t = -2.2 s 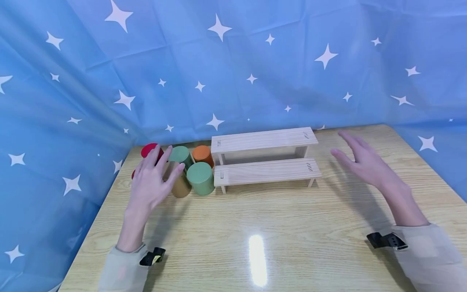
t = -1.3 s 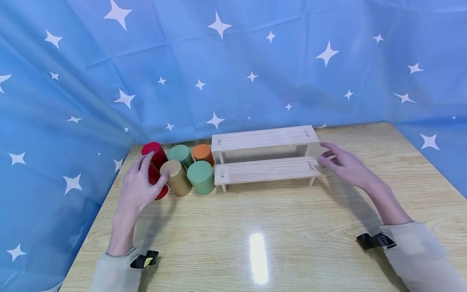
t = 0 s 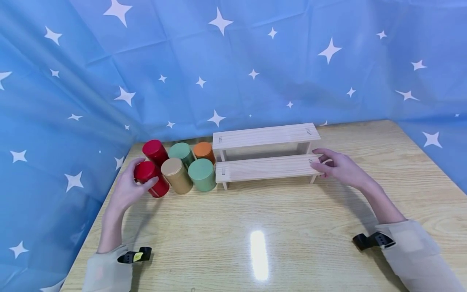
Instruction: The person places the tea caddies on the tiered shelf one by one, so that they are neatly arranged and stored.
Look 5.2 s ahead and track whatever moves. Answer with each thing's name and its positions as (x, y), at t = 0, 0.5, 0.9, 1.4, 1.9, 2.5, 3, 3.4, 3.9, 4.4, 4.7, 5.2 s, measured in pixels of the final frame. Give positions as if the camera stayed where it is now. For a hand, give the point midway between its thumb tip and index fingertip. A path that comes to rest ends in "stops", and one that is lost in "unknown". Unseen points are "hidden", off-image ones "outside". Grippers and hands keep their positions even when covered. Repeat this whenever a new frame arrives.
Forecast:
large red tea caddy: (152, 179) (151, 179) (144, 173) (135, 165) (139, 159) (163, 152) (192, 152) (214, 152) (238, 155) (261, 156) (274, 156) (287, 155)
left hand: (156, 171) (154, 171) (146, 166) (139, 157) (143, 151) (168, 144) (199, 145) (223, 145) (248, 147) (272, 148) (285, 147) (299, 147)

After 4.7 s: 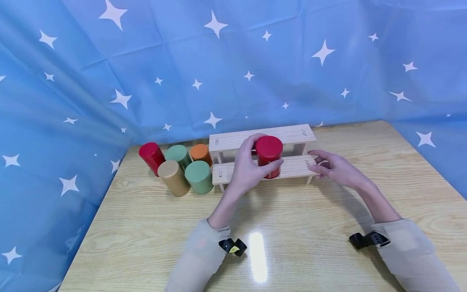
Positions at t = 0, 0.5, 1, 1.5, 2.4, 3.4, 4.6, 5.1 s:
large red tea caddy: (269, 157) (283, 156) (294, 155) (300, 152) stops
left hand: (280, 148) (294, 148) (303, 145) (311, 142) (305, 141) (279, 145) (226, 154) (203, 160)

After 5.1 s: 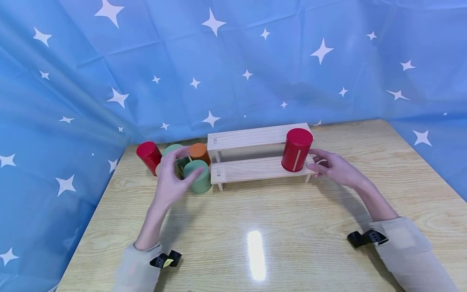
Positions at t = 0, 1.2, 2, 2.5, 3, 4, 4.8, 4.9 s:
gold tea caddy: hidden (172, 177) (170, 176) (164, 167) (173, 163) (208, 157) (236, 155) (241, 157)
left hand: (201, 159) (179, 168) (178, 166) (173, 159) (182, 155) (219, 150) (248, 147) (253, 148)

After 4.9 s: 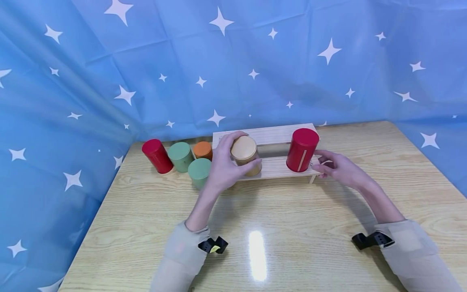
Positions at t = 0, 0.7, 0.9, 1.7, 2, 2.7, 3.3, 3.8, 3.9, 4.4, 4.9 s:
gold tea caddy: (247, 156) (265, 157) (268, 156) (275, 152) stops
left hand: (259, 148) (278, 147) (281, 146) (287, 141) (288, 141) (282, 134) (266, 138) (253, 142) (252, 142) (237, 150) (217, 162)

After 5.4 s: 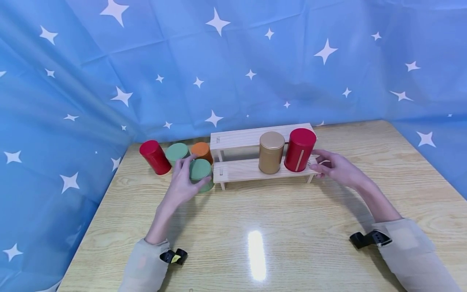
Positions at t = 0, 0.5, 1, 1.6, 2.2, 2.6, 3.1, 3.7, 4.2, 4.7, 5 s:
wide green tea caddy: (201, 175) (201, 175) (198, 171) (199, 165) (217, 164) (229, 164) (237, 162) stops
left hand: (208, 167) (208, 168) (203, 163) (206, 159) (224, 158) (237, 159) (246, 157) (248, 155) (249, 153) (244, 151) (236, 149)

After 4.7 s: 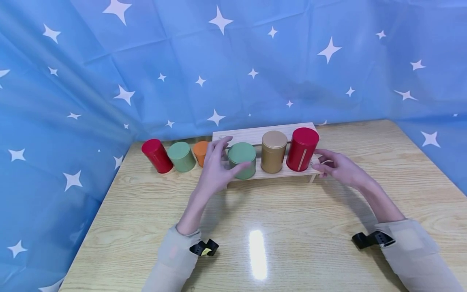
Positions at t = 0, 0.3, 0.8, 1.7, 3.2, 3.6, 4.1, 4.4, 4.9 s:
slim red tea caddy: (158, 156) (158, 156) (158, 156) (158, 156) (158, 159) (153, 155) (153, 148) (163, 145) (181, 143)
left hand: (246, 151) (238, 148) (216, 147) (163, 146) (160, 151) (154, 147) (154, 140) (165, 137) (185, 135)

